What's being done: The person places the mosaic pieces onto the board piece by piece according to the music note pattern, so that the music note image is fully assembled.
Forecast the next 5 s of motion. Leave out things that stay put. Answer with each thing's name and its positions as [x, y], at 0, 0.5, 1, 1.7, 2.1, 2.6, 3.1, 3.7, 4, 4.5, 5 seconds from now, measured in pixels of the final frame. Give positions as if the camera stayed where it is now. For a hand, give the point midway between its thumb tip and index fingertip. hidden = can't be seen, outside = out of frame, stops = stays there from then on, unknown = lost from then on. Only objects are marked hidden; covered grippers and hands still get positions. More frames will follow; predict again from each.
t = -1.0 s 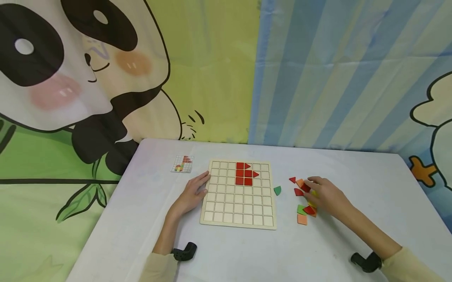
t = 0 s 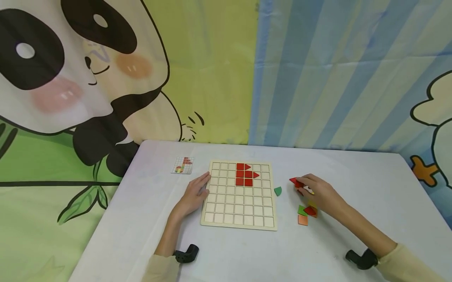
red square tile: [299, 185] [269, 183] [256, 182] stops
red triangle tile: [292, 180] [292, 180] [292, 180] [292, 180] [292, 180] [292, 180] [292, 180] [292, 180] [291, 182] [268, 185] [265, 183]
right hand: [296, 187] [268, 185] [254, 186] [255, 186] [257, 188] [301, 190] [305, 192] [291, 186] [289, 185] [265, 189] [262, 188]

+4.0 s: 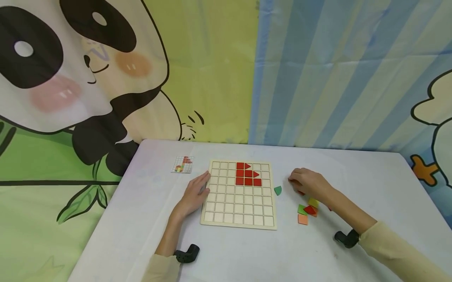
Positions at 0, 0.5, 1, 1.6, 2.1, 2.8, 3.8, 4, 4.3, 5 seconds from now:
red triangle tile: [291, 181] [268, 184] stops
orange square tile: [314, 214] [314, 214] [314, 214] [314, 214] [314, 214] [313, 212] [259, 198] [244, 192] [239, 191] [238, 189]
right hand: [289, 185] [265, 188] [262, 187] [292, 188] [315, 204] [311, 216] [257, 201] [241, 195] stops

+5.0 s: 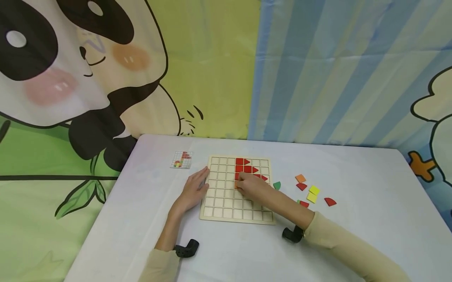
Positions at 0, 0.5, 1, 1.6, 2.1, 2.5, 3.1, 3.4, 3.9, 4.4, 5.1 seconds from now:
light green square tile: [298, 202] [298, 202] [298, 202] [298, 202] [298, 202] [298, 202] [298, 202] [301, 205] [300, 205] [246, 196] [237, 193]
red quarter-circle tile: [304, 204] [304, 204] [304, 204] [304, 204] [304, 204] [304, 205] [302, 197] [300, 192] stops
right hand: [237, 191] [234, 197] [234, 200] [264, 194] [308, 191] [301, 206] [304, 203] [302, 212] [299, 211] [245, 201] [239, 199]

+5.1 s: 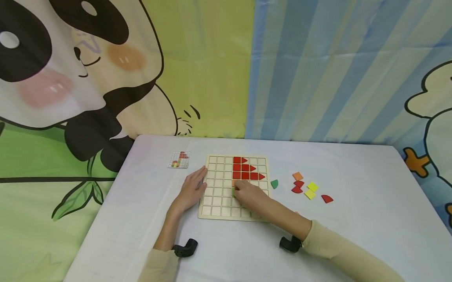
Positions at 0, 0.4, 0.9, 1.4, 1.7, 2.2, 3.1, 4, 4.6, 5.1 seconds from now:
orange square tile: [297, 176] [297, 176] [297, 175] [296, 174] [295, 168] [294, 170] [236, 202] stops
right hand: [237, 198] [236, 201] [284, 177] [295, 181] [297, 176] [293, 175] [236, 206] [243, 214] [293, 196] [298, 195]

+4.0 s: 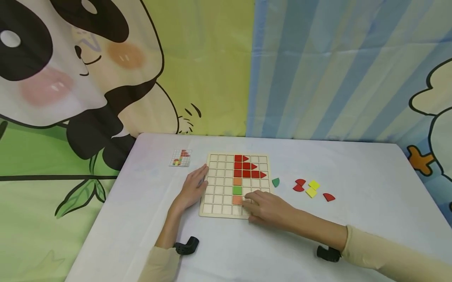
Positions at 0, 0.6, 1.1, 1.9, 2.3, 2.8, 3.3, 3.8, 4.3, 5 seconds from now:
red quarter-circle tile: [298, 188] [298, 188] [298, 188] [293, 194] [289, 190] [288, 191] [248, 203] [237, 210] stops
right hand: [244, 212] [294, 195] [299, 194] [290, 201] [287, 198] [285, 197] [247, 209] [237, 216] [237, 217] [236, 213]

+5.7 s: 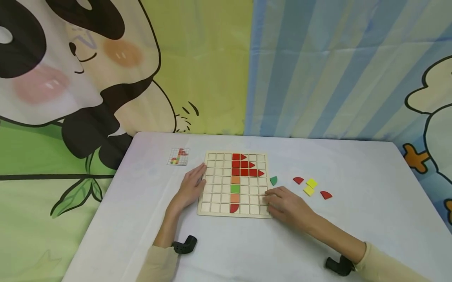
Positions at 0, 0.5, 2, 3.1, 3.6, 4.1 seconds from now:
yellow square tile: [311, 183] [311, 182] [226, 202] [225, 208] stops
right hand: [264, 205] [314, 187] [227, 206] [232, 214] [296, 195] [307, 195]

